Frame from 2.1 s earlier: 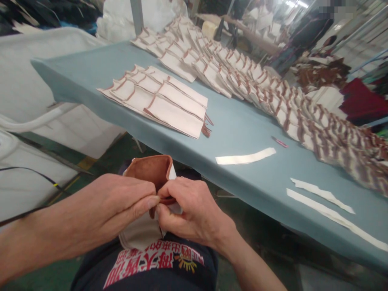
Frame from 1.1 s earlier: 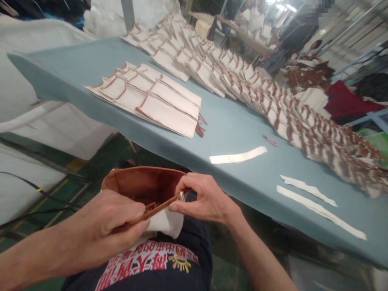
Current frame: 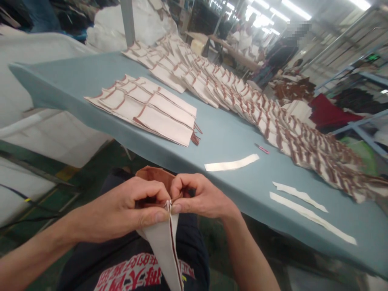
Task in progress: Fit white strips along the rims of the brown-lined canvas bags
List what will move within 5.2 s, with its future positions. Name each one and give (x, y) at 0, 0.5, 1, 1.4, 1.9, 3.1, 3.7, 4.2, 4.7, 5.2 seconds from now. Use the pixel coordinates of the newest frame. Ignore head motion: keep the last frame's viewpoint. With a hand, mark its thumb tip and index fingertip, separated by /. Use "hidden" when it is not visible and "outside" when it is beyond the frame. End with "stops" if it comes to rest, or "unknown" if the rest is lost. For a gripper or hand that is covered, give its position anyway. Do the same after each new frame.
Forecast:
brown-lined canvas bag: (164, 222) (160, 222) (158, 226) (159, 225) (156, 225) (156, 232) (156, 210) (150, 214) (135, 206) (130, 210)
left hand: (169, 210)/(158, 220) (159, 202)/(152, 215) (160, 198)/(149, 217) (159, 202)/(150, 223) (155, 204)/(149, 222) (150, 213)/(131, 224) (154, 190)/(146, 210) (155, 187)/(155, 202) (154, 197)/(150, 214) (154, 200)/(141, 225)
right hand: (161, 224)/(177, 203) (156, 214)/(172, 201) (149, 208)/(172, 206) (151, 212)/(170, 208) (156, 207)/(155, 211) (155, 203)/(164, 213) (150, 199)/(156, 187) (159, 191)/(158, 201) (157, 204)/(157, 216) (150, 214)/(161, 229)

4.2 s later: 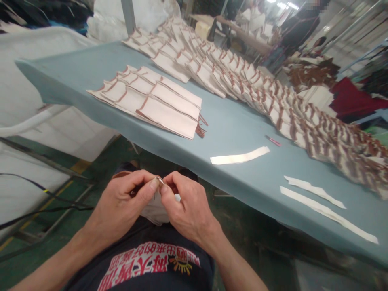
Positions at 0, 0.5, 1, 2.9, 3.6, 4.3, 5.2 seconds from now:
brown-lined canvas bag: (154, 207) (139, 199) (135, 200) hidden (173, 180) stops
white fabric strip: (241, 158) (241, 158) (241, 158) (254, 148) (262, 141) (262, 141) (252, 149)
left hand: (157, 181)/(158, 195) (156, 191)/(153, 207) (156, 193)/(144, 218) unknown
right hand: (162, 184)/(161, 194) (160, 198)/(161, 208) (153, 207)/(165, 222) (210, 162)/(212, 159) (222, 155)/(218, 163) (221, 156)/(221, 163) (276, 144)/(271, 149)

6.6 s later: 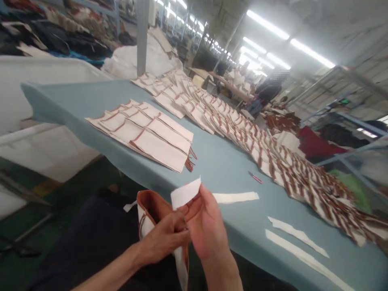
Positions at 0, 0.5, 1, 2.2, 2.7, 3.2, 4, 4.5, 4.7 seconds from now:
brown-lined canvas bag: (156, 222) (156, 222) (156, 222) (134, 247) (124, 253) (124, 259) (129, 246) stops
white fabric strip: (186, 194) (175, 214) (156, 229) (163, 224) (154, 236) (145, 252) (157, 244) (158, 240) (158, 240)
right hand: (198, 180)/(191, 183) (191, 218)/(186, 223) (171, 226)/(163, 228) (161, 220)/(157, 237) (153, 232)/(150, 251) (143, 243)/(142, 263) (151, 241)/(153, 249) (148, 238)/(152, 247) (147, 237)/(152, 244)

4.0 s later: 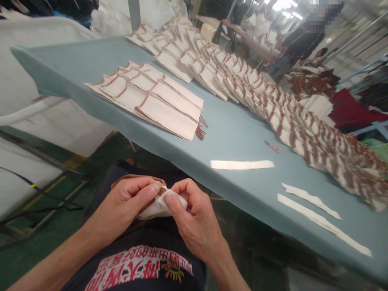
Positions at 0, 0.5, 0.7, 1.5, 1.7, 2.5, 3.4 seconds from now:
brown-lined canvas bag: (149, 202) (148, 196) (147, 197) (150, 196) (151, 195) (147, 197) (146, 193)
left hand: (164, 186)/(158, 204) (166, 185)/(154, 208) (164, 183)/(151, 206) (164, 184)/(159, 204) (165, 183)/(162, 202) (164, 184)/(158, 203) (164, 195)/(160, 200)

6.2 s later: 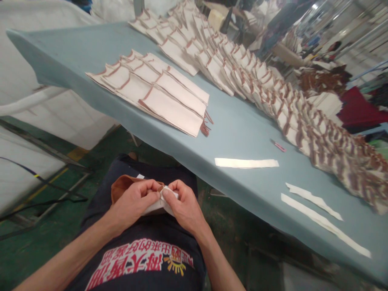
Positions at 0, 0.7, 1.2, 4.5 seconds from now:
white fabric strip: (169, 192) (167, 201) stops
left hand: (166, 194)/(160, 200) (163, 202)/(157, 212) (163, 199)/(157, 206) (163, 199)/(156, 206)
right hand: (162, 191)/(167, 197) (157, 199)/(167, 207) stops

